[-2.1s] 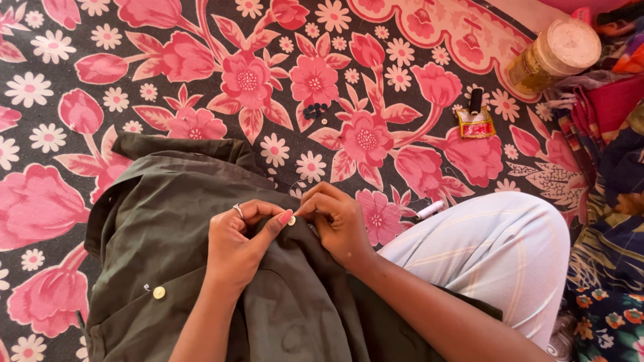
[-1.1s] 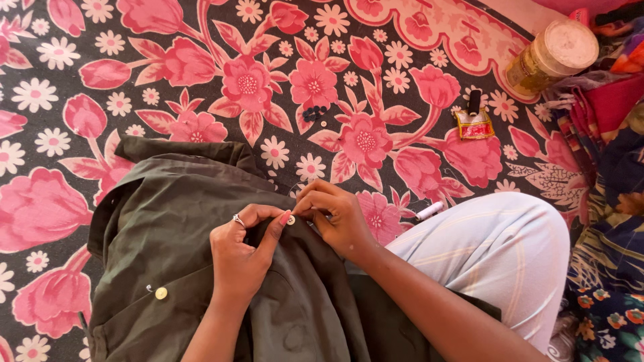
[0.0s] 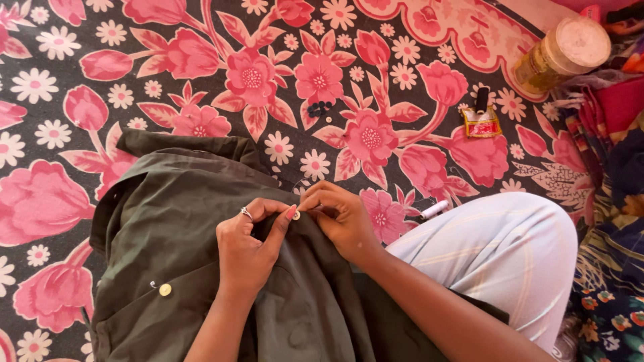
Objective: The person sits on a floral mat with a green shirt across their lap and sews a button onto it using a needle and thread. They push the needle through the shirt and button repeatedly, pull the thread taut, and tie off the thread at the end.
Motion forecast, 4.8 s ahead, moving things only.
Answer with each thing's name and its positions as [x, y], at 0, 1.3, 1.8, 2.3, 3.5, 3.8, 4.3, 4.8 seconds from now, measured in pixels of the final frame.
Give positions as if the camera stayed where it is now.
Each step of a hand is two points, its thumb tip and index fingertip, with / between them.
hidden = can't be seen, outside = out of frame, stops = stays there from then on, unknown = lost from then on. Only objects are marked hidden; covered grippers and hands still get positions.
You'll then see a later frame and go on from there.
dark green shirt: [232, 256] [235, 261] [236, 260] [237, 260] [236, 264] [236, 263] [244, 265] [245, 262]
small white button: [296, 214] [294, 215] [294, 213] [293, 211] [291, 211] [287, 208] [312, 232] [303, 217]
sewing needle with white thread: [299, 210] [298, 210] [297, 208] [310, 205] [463, 137] [565, 140] [595, 132] [435, 155]
left hand: [289, 209]/[285, 210] [289, 212]/[286, 213] [288, 210]/[285, 211] [286, 207]/[282, 208] [285, 205]/[279, 206] [282, 204]/[276, 203] [303, 233]/[305, 226] [294, 218]/[298, 216]
right hand: [314, 218]/[301, 214] [307, 213]/[303, 208] [308, 213]/[298, 211] [314, 216]/[299, 194] [462, 130]/[463, 134] [578, 118]/[579, 123] [607, 119]/[605, 124] [449, 144]/[447, 138]

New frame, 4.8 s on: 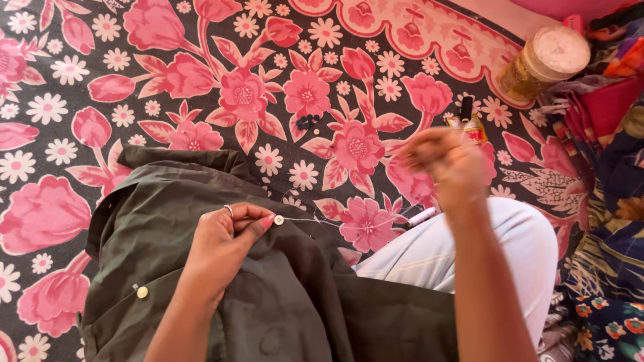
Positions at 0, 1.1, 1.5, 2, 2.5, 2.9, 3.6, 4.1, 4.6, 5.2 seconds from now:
dark green shirt: [221, 262] [217, 266] [220, 259] [217, 259] [217, 262] [217, 262] [211, 265] [209, 266] [208, 261] [213, 259]
small white button: [279, 219] [285, 221] [293, 219] [276, 211] hidden hidden hidden hidden [294, 223] [277, 220]
sewing needle with white thread: [406, 158] [293, 230] [298, 228] [285, 222] [290, 232] [268, 210] [298, 240] [298, 200] [359, 171] [429, 128]
left hand: [270, 220]/[274, 219] [274, 220]/[276, 214] [288, 225]/[287, 217] [270, 215]/[267, 207] [282, 223]/[283, 217] [266, 210]/[264, 210] [289, 242]/[294, 234] [279, 224]/[280, 224] [281, 225]/[282, 221] [271, 221]/[271, 217]
right hand: [419, 147]/[416, 141] [298, 238]/[300, 244] [305, 236]/[307, 238] [300, 237]/[290, 223] [290, 244]/[298, 240] [313, 239]/[320, 228] [304, 230]/[300, 232] [308, 193]/[312, 194] [367, 151]/[364, 158] [423, 124]/[421, 131]

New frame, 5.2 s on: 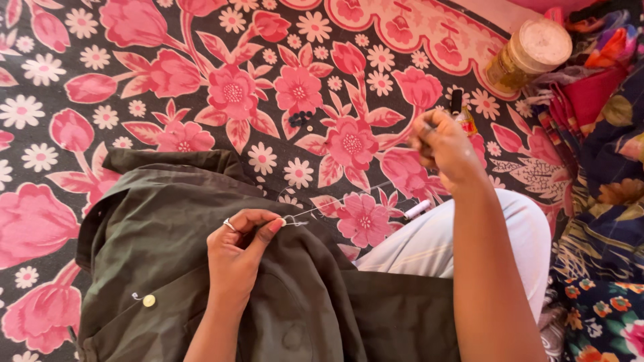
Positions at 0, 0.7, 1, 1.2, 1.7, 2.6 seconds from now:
sewing needle with white thread: [427, 125] [449, 131] [425, 135] [370, 156] [293, 223] [292, 217]
right hand: [420, 121]/[419, 128] [454, 116]/[458, 127] [426, 132]/[424, 133] [378, 157]/[367, 154] [312, 221]/[298, 219] [315, 221]/[299, 219]

